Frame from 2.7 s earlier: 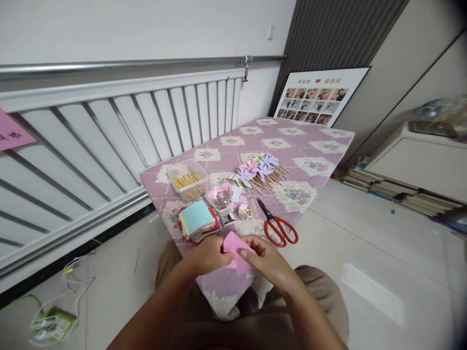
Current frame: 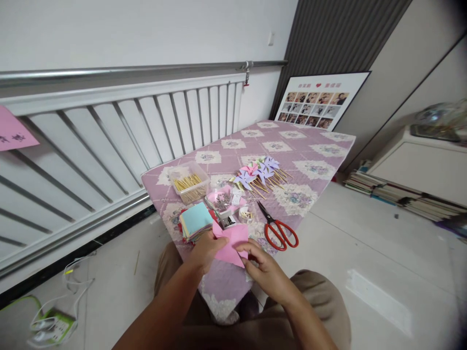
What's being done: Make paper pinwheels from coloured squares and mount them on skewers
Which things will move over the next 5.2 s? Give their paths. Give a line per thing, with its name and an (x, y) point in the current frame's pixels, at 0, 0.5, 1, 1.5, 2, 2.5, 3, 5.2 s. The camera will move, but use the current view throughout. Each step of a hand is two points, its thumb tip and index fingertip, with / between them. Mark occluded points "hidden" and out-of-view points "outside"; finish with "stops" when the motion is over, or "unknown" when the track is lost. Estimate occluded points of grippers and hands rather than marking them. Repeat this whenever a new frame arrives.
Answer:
right hand: (245, 259)/(235, 251) (237, 253)/(237, 259) (239, 245)/(242, 255) (239, 245)/(243, 256) (240, 245)/(243, 255) (239, 245)/(243, 256) (242, 241)/(244, 231) (244, 238)/(244, 235)

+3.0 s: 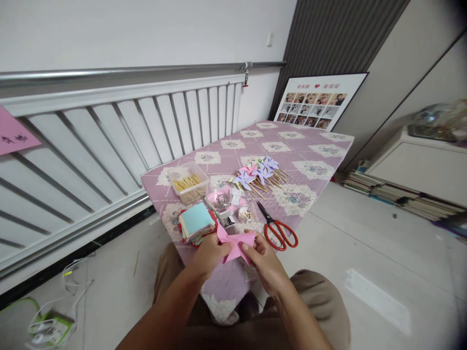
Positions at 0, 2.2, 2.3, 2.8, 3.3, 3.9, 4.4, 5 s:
left hand: (231, 245)/(233, 247) (233, 234)/(233, 234) (232, 234)/(232, 236) (234, 238)/(232, 240) (235, 241)/(226, 244) (237, 242)/(236, 244) (237, 244)/(237, 245) (241, 244)/(235, 246)
right hand: (242, 242)/(244, 231) (244, 239)/(244, 235) (248, 238)/(251, 232) (248, 250)/(240, 243) (249, 254)/(243, 243) (248, 258)/(239, 249) (243, 250)/(245, 258) (244, 246)/(249, 256)

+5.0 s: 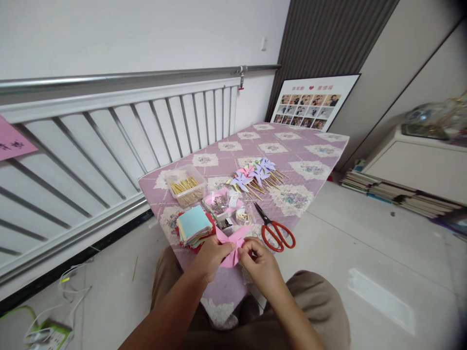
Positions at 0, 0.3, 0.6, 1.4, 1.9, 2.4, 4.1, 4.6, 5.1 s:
pink paper pinwheel: (233, 243) (233, 244) (233, 244) (221, 246) stops
left hand: (236, 246)/(231, 248) (236, 246)/(233, 249) (235, 246)/(232, 250) (219, 248)/(218, 252) (214, 246)/(216, 248) stops
right hand: (240, 248)/(245, 258) (241, 248)/(246, 257) (241, 248)/(245, 257) (244, 243)/(243, 249) (228, 223)/(226, 228) (220, 224)/(221, 222) (243, 241)/(239, 246) (246, 240)/(248, 245) (242, 237)/(245, 244)

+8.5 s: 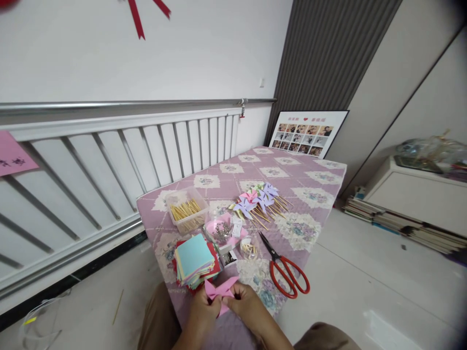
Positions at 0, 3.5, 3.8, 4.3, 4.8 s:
small white box of pins: (229, 258) (221, 214) (234, 207) (221, 204) (219, 206)
left hand: (218, 296)/(219, 294) (215, 290)/(214, 283) stops
right hand: (221, 298)/(227, 302) (225, 214)/(224, 214) (233, 207)/(232, 209) (223, 204)/(225, 201) (219, 222)/(221, 220)

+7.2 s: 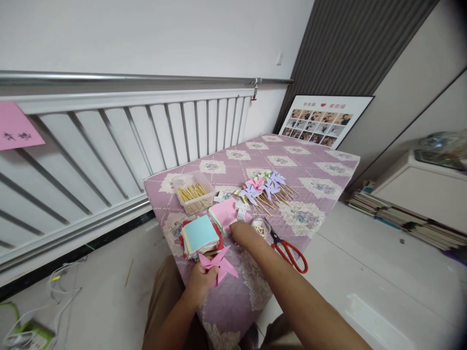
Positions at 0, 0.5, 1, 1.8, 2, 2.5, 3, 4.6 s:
left hand: (218, 265)/(221, 261) (218, 265)/(221, 261) (218, 267)/(221, 267) (222, 273)/(219, 267) (223, 274)/(221, 267) (224, 262)/(221, 269) (224, 261)/(223, 267) unknown
right hand: (225, 230)/(225, 225) (239, 230)/(239, 236) (224, 265)/(222, 262) (226, 215)/(229, 221) (202, 193)/(202, 197) (182, 186)/(185, 183) unknown

